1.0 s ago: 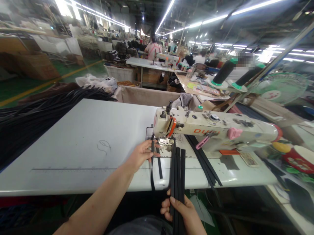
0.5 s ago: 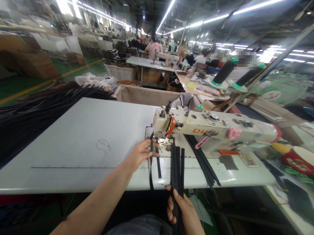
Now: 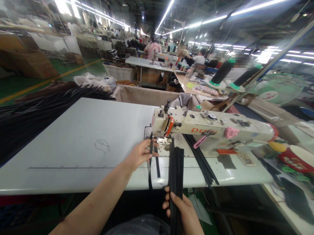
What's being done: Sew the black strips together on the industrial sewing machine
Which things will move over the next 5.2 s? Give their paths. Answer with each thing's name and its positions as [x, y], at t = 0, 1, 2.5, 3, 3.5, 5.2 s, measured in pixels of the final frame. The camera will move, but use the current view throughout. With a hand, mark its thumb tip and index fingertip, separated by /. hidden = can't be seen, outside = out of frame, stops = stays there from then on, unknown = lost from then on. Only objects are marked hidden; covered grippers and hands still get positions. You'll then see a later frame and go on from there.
bundle of long black strips: [176, 185] [177, 188] [180, 190] [180, 189] [183, 162] [192, 165]
pink thread snips: [200, 142] [200, 142] [200, 142] [200, 142] [200, 142] [174, 159]
long black strip: [150, 165] [150, 168] [165, 192] stops
left hand: [154, 156]/[156, 141] [153, 151]/[153, 143] [168, 142]/[170, 143] [169, 142]/[170, 143] [167, 159]/[161, 169] [138, 152]/[142, 150]
right hand: [170, 190]/[168, 188] [172, 194]/[169, 191] [174, 197]/[169, 194] [175, 195]/[171, 192] [176, 168]/[180, 166] [176, 157]/[171, 161]

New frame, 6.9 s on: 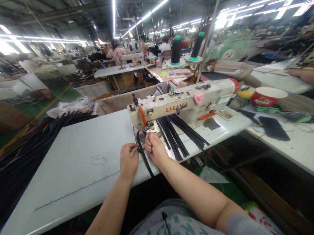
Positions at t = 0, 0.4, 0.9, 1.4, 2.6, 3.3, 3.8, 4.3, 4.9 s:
left hand: [135, 150]/[137, 147] [135, 150]/[137, 147] [138, 146]/[140, 142] [146, 135]/[143, 127] [144, 136]/[145, 137] [141, 139]/[146, 138] [143, 141]/[144, 139] [141, 138]/[140, 132] [142, 136]/[139, 127]

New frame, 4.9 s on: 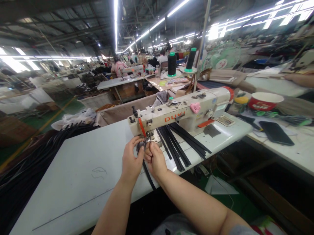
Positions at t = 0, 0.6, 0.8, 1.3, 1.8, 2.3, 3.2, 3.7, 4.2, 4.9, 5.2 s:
pink thread snips: [150, 140] [153, 139] [153, 137] [154, 137] [155, 136] [151, 139] [148, 147] [158, 135] [157, 135] [150, 145] [160, 138]
left hand: [142, 147]/[139, 137] [137, 152]/[136, 143] [137, 153]/[136, 145] [138, 154]/[138, 146] [138, 157]/[138, 149] [138, 158]/[138, 151] [138, 157]/[139, 150] [141, 146]/[139, 144] [141, 141]/[141, 140] [148, 139]/[148, 138] [149, 140]/[147, 141]
right hand: [152, 141]/[149, 148] [154, 138]/[151, 146] [154, 138]/[152, 145] [154, 137]/[154, 142] [154, 136]/[155, 142] [152, 139]/[150, 146] [149, 151]/[149, 160] [154, 135]/[154, 135] [151, 135]/[151, 138] [151, 143]/[148, 143] [160, 140]/[156, 142]

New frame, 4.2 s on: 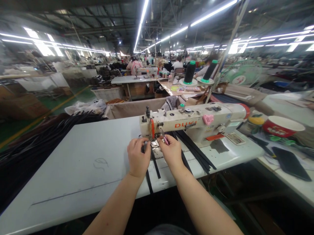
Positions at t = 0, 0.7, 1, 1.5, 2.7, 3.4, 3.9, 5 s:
pink thread snips: [164, 139] [156, 148] [168, 143] [171, 120] [172, 102] [168, 110] [169, 108] [178, 98]
left hand: [148, 142]/[148, 141] [155, 142]/[155, 140] [155, 143]/[153, 143] [153, 143]/[153, 143] [154, 143]/[154, 143] [155, 142]/[154, 142] [155, 140]/[154, 141] [145, 151]/[145, 148]
right hand: [159, 138]/[158, 141] [157, 146]/[154, 145] [167, 144]/[163, 146] [172, 122]/[163, 117] [171, 107]/[169, 108] [172, 106]/[171, 106] [175, 101]/[173, 101] [180, 96]/[180, 94]

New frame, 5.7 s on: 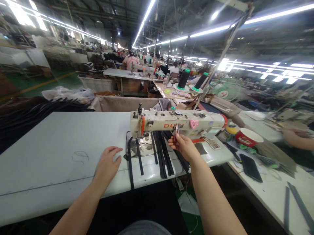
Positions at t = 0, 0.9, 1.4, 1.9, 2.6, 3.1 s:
bundle of long black strips: [164, 157] [161, 149] [162, 151] [163, 159] [164, 174] [159, 174]
left hand: [119, 155]/[121, 150] [107, 158]/[111, 148] [125, 155]/[128, 148] [131, 156]/[131, 147] [139, 156]/[140, 148] [138, 156]/[139, 149]
right hand: [174, 133]/[173, 140] [161, 153]/[166, 151] [165, 153]/[167, 152] unknown

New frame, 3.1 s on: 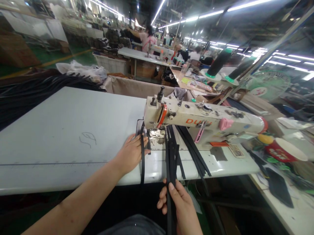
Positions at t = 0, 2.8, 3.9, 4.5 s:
bundle of long black strips: [171, 176] [161, 172] [157, 166] [160, 175]
long black strip: [143, 157] [142, 151] [117, 150] [131, 154]
left hand: [148, 149]/[149, 141] [148, 125]/[149, 125] [134, 129]/[134, 125] [138, 149]/[138, 139]
right hand: [169, 181]/[165, 182] [152, 168]/[154, 173] [150, 157]/[155, 159] [153, 166]/[154, 170]

